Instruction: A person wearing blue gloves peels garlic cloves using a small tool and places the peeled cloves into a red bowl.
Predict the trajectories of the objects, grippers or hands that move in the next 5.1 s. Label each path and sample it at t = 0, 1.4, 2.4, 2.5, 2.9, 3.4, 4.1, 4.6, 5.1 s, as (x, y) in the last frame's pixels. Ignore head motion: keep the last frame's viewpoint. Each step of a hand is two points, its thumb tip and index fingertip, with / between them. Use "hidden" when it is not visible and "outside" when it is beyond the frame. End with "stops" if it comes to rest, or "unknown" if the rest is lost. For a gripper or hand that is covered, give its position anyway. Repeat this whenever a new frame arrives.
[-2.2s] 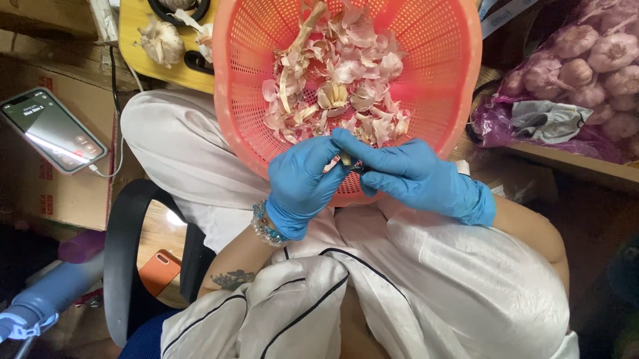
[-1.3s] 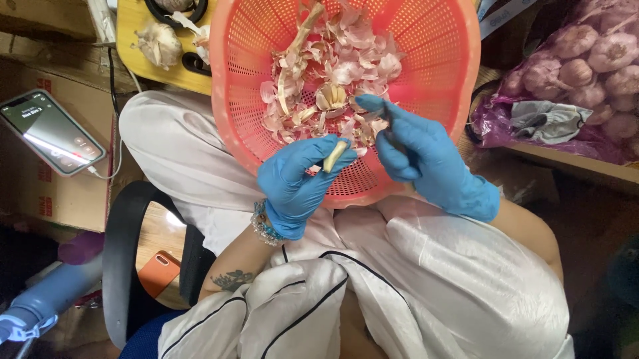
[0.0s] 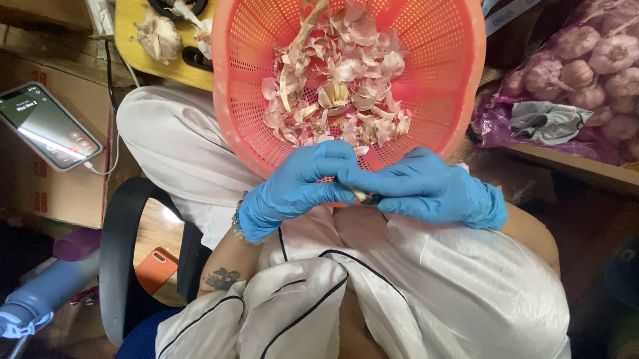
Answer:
garlic clove: (359, 194) (352, 154) (363, 159) (366, 160) (378, 163) (356, 156) (357, 162) (355, 155) (357, 161)
small metal peeling knife: (373, 198) (374, 134) (396, 156) (399, 164) (403, 141) (395, 142) (372, 168) (391, 152) (372, 157)
left hand: (356, 194)/(360, 186) (367, 159)/(353, 144) (352, 165)/(344, 174) (354, 168)/(344, 176) (368, 168)/(367, 133) (367, 165)/(353, 132) (364, 170)/(361, 149) (354, 157)/(359, 143) (361, 169)/(355, 150)
right hand: (381, 205)/(356, 182) (379, 145)/(358, 108) (373, 163)/(377, 167) (372, 168)/(374, 170) (384, 158)/(379, 165) (387, 143)/(369, 145) (376, 167)/(361, 142) (386, 156)/(374, 114) (379, 159)/(362, 132)

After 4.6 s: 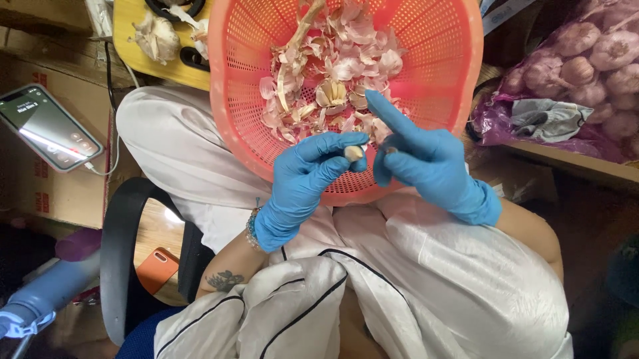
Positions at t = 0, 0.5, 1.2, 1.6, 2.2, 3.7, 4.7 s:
garlic clove: (353, 154) (356, 159) (356, 158) (357, 158) (356, 159) (374, 159) (365, 171)
small metal peeling knife: (389, 150) (371, 155) (370, 164) (369, 165) (371, 162) (411, 149) (377, 177)
left hand: (352, 155)/(357, 141) (360, 167)/(354, 149) (361, 170)/(349, 151) (363, 170)/(350, 154) (357, 164)/(353, 148) (374, 175)/(372, 145) (368, 183)/(358, 161)
right hand: (385, 154)/(373, 111) (378, 157)/(361, 130) (370, 166)/(355, 136) (374, 163)/(358, 135) (377, 164)/(361, 133) (372, 160)/(361, 128) (383, 181)/(359, 151)

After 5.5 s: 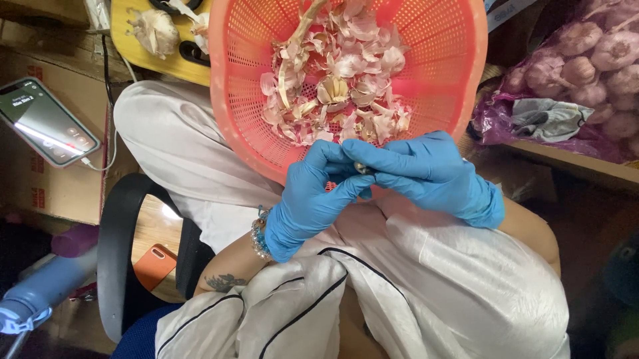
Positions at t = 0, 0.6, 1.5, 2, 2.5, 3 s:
garlic clove: (360, 168) (361, 161) (364, 151) (347, 146) (352, 152) (367, 151)
small metal peeling knife: (371, 172) (374, 157) (380, 148) (375, 154) (407, 137) (411, 167)
left hand: (367, 178)/(357, 159) (365, 171)/(362, 150) (355, 155)/(365, 135) (348, 147)/(354, 135) (355, 155)/(350, 135) (367, 169)/(364, 147)
right hand: (379, 174)/(356, 149) (380, 158)/(356, 138) (387, 149)/(365, 131) (381, 158)/(363, 143) (379, 152)/(368, 120) (387, 152)/(379, 136)

